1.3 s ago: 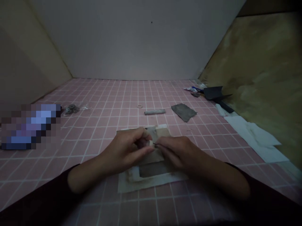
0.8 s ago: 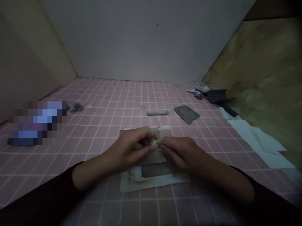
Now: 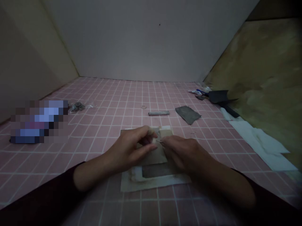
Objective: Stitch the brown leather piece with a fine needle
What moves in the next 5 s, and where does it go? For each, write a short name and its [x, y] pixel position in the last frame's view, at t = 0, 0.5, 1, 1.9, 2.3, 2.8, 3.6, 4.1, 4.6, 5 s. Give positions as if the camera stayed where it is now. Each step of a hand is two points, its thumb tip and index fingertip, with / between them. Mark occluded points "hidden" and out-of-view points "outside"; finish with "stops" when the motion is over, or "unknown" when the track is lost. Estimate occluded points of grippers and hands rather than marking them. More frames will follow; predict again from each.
fine metal needle: [159, 142] [161, 143] [159, 142] [158, 146] stops
left hand: [155, 146]/[155, 142] [157, 150]/[154, 146] [158, 146]/[153, 146] [158, 151]/[153, 149] [157, 151]/[154, 148] [158, 150]/[154, 147] [155, 150]/[155, 146] [156, 150]/[155, 146] [157, 150]/[156, 146] [158, 152]/[154, 148]
right hand: [168, 149]/[166, 153] [169, 150]/[167, 154] [167, 149]/[165, 153] [166, 152]/[166, 157] [164, 153]/[169, 160] [164, 151]/[167, 159] [163, 153]/[169, 162] [163, 153]/[169, 163] [163, 153]/[168, 163] [164, 153]/[167, 161]

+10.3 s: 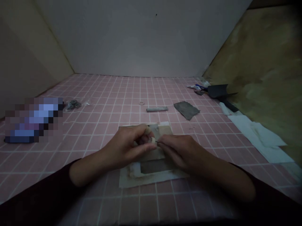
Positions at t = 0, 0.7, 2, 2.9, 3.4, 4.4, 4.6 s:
right hand: [162, 148]/[165, 155] [160, 151]/[166, 159] [162, 148]/[165, 155] [161, 151]/[169, 161] [161, 151]/[166, 160] [161, 152]/[168, 161] [163, 148]/[165, 155]

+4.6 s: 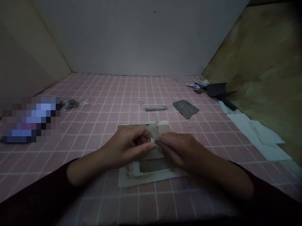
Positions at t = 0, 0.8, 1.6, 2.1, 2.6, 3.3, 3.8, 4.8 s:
fine metal needle: [156, 141] [157, 146] [157, 147] [157, 148] [157, 148] [157, 145] stops
right hand: [162, 147]/[164, 154] [161, 150]/[167, 159] [160, 150]/[165, 160] [159, 150]/[167, 162] [158, 150]/[167, 162] [159, 149]/[166, 158] [160, 147]/[168, 158] [161, 148]/[168, 157]

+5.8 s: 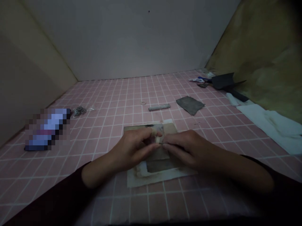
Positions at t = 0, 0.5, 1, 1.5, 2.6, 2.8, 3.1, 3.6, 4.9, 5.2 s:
right hand: [166, 147]/[171, 155] [170, 146]/[168, 149] [166, 147]/[173, 155] [167, 146]/[174, 154] [168, 146]/[172, 152] [167, 147]/[178, 157] [169, 145]/[172, 151] [168, 145]/[174, 153] [168, 148]/[177, 158] [168, 146]/[174, 154]

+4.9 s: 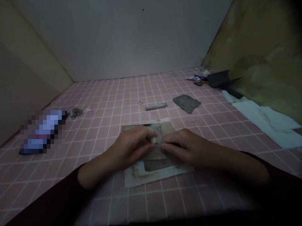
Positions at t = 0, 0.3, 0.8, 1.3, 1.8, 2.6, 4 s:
right hand: [164, 147]/[173, 156] [164, 145]/[170, 152] [164, 144]/[174, 153] [164, 144]/[172, 153] [164, 145]/[174, 154] [164, 145]/[171, 153] [163, 145]/[169, 151]

